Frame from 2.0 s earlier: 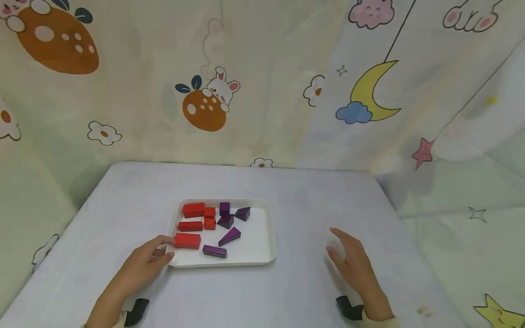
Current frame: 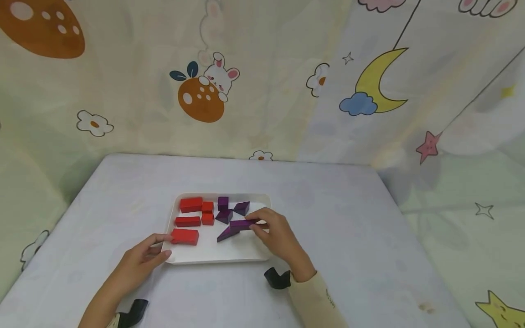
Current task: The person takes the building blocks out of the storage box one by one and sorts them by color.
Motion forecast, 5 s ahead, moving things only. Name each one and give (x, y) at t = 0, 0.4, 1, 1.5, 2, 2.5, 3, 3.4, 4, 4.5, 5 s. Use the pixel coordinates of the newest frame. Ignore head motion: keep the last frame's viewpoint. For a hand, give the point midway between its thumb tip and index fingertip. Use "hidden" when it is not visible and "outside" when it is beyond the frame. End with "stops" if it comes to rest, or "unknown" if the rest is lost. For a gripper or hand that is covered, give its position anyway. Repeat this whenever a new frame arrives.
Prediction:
purple rectangular bar block: (242, 224) (284, 202) stops
long purple tapered block: (228, 233) (228, 233) (228, 233) (228, 233) (228, 233) (235, 228) (272, 215) (304, 204) (313, 205) stops
right hand: (250, 225) (291, 202) (296, 204) (274, 207) (236, 228) (240, 229) (278, 216) (310, 204) (321, 205) (303, 198) (250, 208)

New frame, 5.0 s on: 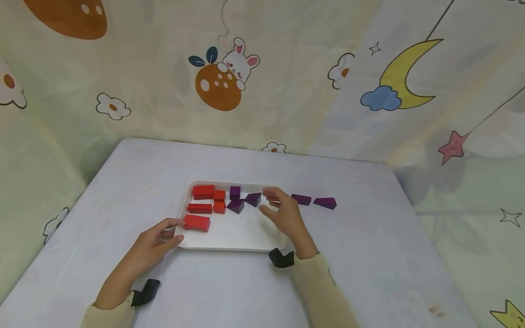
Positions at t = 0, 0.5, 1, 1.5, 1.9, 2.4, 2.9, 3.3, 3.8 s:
purple wedge block: (236, 206) (236, 205) (244, 204) (289, 206) (325, 203) (347, 198) (345, 203) stops
right hand: (263, 201) (240, 205) (248, 204) (295, 206) (333, 201) (355, 196) (355, 199) (341, 189) (285, 187)

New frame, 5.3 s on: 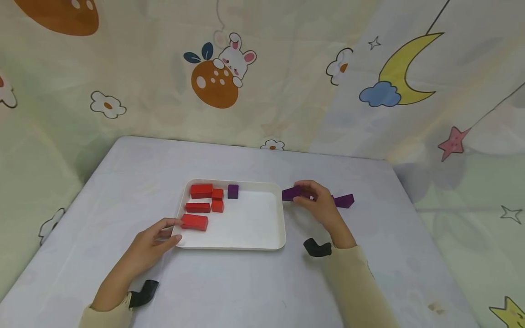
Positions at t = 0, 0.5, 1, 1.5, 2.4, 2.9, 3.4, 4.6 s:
purple wedge block: (291, 193) (338, 196) (365, 198) (363, 204) stops
right hand: (298, 192) (346, 193) (374, 195) (372, 201) (285, 186) (244, 192) (235, 194) (239, 195)

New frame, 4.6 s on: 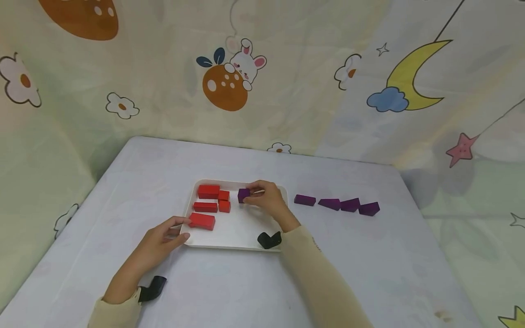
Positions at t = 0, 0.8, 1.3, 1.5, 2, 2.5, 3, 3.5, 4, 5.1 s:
purple cube block: (244, 195) (351, 197) (392, 199) (389, 205) (384, 210) stops
red arch block: (202, 221) (202, 221) (202, 221) (202, 221) (202, 221) (202, 221) (202, 221) (201, 226) (210, 227) (308, 212)
right hand: (246, 195) (356, 197) (397, 199) (394, 205) (394, 208) (348, 193) (243, 216) (206, 231) (216, 230) (316, 214)

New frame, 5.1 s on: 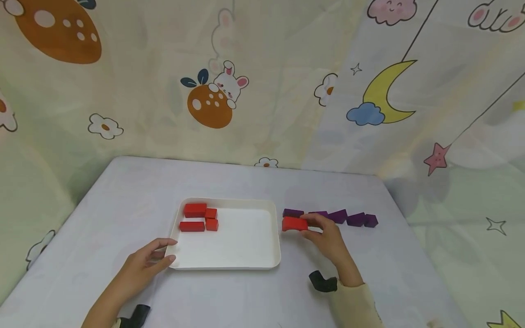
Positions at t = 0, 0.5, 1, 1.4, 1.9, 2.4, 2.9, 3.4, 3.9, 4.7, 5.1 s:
small red block: (212, 225) (212, 225) (212, 225) (212, 225) (212, 225) (212, 225) (254, 222) (313, 224) (319, 232) stops
right hand: (303, 226) (306, 233) (290, 222) (237, 225) (216, 225) (215, 228) (258, 224) (318, 225) (325, 232) (264, 205) (227, 210)

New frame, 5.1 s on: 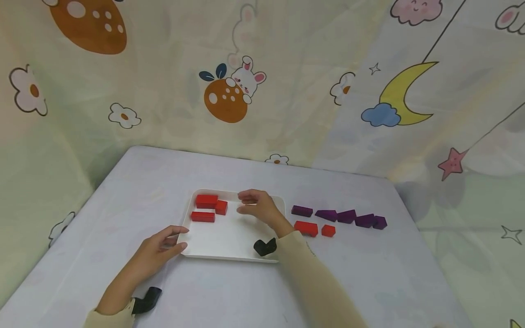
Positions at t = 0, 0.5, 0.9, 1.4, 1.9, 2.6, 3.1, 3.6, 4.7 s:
red cube block: (221, 207) (221, 207) (239, 204) (295, 207) (340, 219) (344, 231) stops
thin red bar block: (203, 217) (203, 217) (203, 217) (203, 217) (203, 217) (203, 217) (203, 217) (203, 217) (215, 217)
right hand: (238, 204) (222, 207) (239, 204) (298, 205) (345, 219) (355, 228) (293, 214) (229, 213) (222, 217)

